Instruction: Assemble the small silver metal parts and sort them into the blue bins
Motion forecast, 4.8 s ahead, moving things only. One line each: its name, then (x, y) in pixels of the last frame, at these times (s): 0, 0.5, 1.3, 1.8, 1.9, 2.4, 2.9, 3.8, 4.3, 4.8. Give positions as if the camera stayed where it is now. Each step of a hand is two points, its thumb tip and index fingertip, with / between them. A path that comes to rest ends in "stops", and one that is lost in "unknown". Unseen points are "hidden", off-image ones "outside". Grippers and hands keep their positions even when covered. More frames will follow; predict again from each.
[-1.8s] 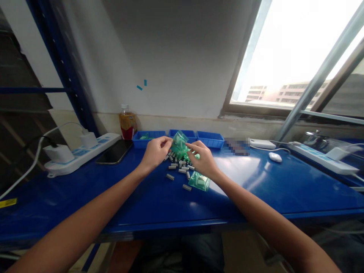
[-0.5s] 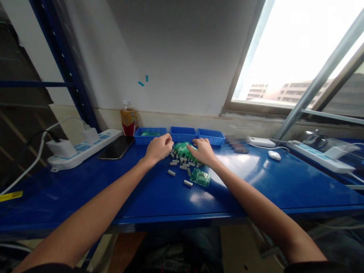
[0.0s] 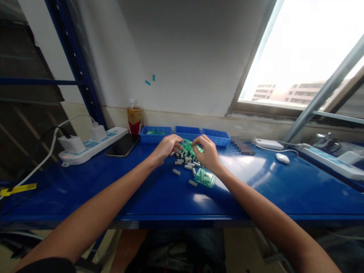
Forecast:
green plastic bag: (187, 146) (186, 141) (188, 135) (185, 144) (186, 144) (187, 145) (189, 142) (189, 142) (188, 136) (188, 142)
left hand: (181, 140)/(183, 144) (184, 139)/(181, 145) (184, 138)/(179, 146) (182, 137)/(182, 137) (184, 137)/(184, 137) (186, 138)/(185, 137) (183, 141)/(186, 144) (180, 133)/(181, 143) (185, 136)/(181, 136) (185, 142)/(184, 141)
right hand: (196, 146)/(193, 146) (194, 140)/(194, 143) (198, 139)/(199, 145) (193, 145)/(193, 144) (194, 144)/(194, 145) (191, 142)/(195, 146) (194, 140)/(194, 146) (198, 145)/(197, 148) (196, 138)/(196, 142) (192, 144)/(199, 148)

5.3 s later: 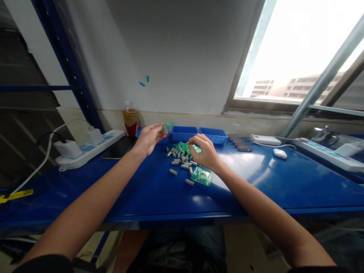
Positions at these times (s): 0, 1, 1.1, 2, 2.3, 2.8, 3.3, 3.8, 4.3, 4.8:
green plastic bag: hidden (186, 141) (188, 140) (184, 144) (184, 143) (185, 142) (186, 140) (178, 148) (171, 132) hidden
left hand: (164, 126)/(163, 125) (181, 143)/(182, 144) (187, 148)/(187, 148) (182, 143)/(181, 142) (180, 139)/(180, 137) (180, 145)/(185, 144) (174, 132)/(175, 143) (180, 144)/(177, 147) (167, 131)/(165, 122) (176, 142)/(180, 147)
right hand: (191, 147)/(190, 148) (190, 136)/(187, 146) (191, 139)/(191, 146) (192, 148)/(191, 151) (195, 143)/(192, 146) (189, 139)/(192, 142) (190, 141)/(197, 144) (183, 151)/(184, 153) (180, 149)/(190, 152) (192, 134)/(188, 142)

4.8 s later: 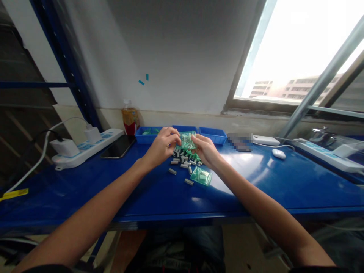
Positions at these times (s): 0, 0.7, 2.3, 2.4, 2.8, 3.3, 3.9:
green plastic bag: (187, 141) (187, 140) hidden (158, 132) (158, 132) hidden hidden
green plastic bag: hidden hidden hidden hidden (188, 149) (182, 147) (183, 143)
left hand: (176, 141)/(180, 146) (183, 143)/(185, 142) unknown
right hand: (193, 134)/(188, 142) (191, 135)/(184, 147) (190, 146)/(188, 144) (194, 145)/(193, 142) (191, 148)/(191, 141) (184, 148)/(183, 149) (185, 143)/(188, 150)

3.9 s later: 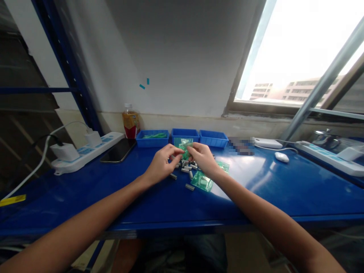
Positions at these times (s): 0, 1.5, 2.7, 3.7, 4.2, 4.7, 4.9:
green plastic bag: (184, 146) (173, 151) (184, 142) (178, 150) (155, 135) stops
left hand: (183, 155)/(184, 155) (169, 146)/(171, 141) (179, 153)/(179, 151) (173, 148)/(174, 153) (157, 133)/(150, 130) (178, 158)/(178, 159) (179, 160)/(181, 159)
right hand: (186, 147)/(188, 154) (179, 164)/(181, 164) (189, 142)/(186, 143) (184, 155)/(175, 149) (210, 155)/(210, 150) (188, 156)/(190, 146) (189, 155)/(189, 145)

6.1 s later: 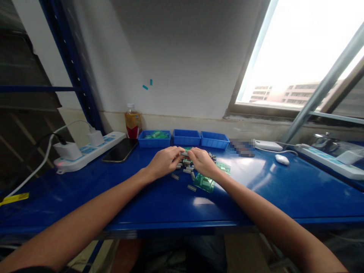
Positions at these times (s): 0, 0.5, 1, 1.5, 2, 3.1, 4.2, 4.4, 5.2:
small silver metal part: (185, 153) (184, 152) (183, 152) hidden hidden (190, 143) stops
left hand: (183, 157)/(185, 156) (183, 156)/(183, 153) (182, 153)/(181, 159) (185, 166)/(185, 164) (168, 138)/(169, 138) (185, 154)/(187, 151) (185, 158)/(186, 155) (183, 154)/(184, 155) (185, 155)/(183, 156)
right hand: (188, 152)/(190, 162) (188, 153)/(189, 159) (186, 153)/(186, 155) (190, 132)/(194, 133) (188, 139)/(193, 138) (186, 159)/(182, 156) (189, 155)/(188, 159) (187, 158)/(187, 152) (190, 151)/(190, 152)

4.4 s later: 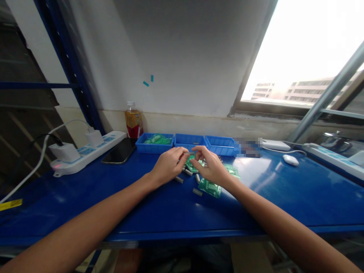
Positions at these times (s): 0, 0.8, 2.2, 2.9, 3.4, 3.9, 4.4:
green plastic bag: (192, 164) (192, 164) (188, 150) (188, 152) (161, 141) stops
left hand: (188, 156)/(189, 156) (190, 157)/(188, 157) (181, 147)/(183, 152) (184, 145)/(183, 153) (151, 133)/(147, 130) (159, 138)/(157, 139) (191, 160)/(190, 154)
right hand: (193, 160)/(192, 153) (196, 153)/(195, 153) (191, 157)/(190, 152) (200, 158)/(185, 149) (190, 163)/(185, 152) (192, 164)/(189, 156) (196, 165)/(193, 159)

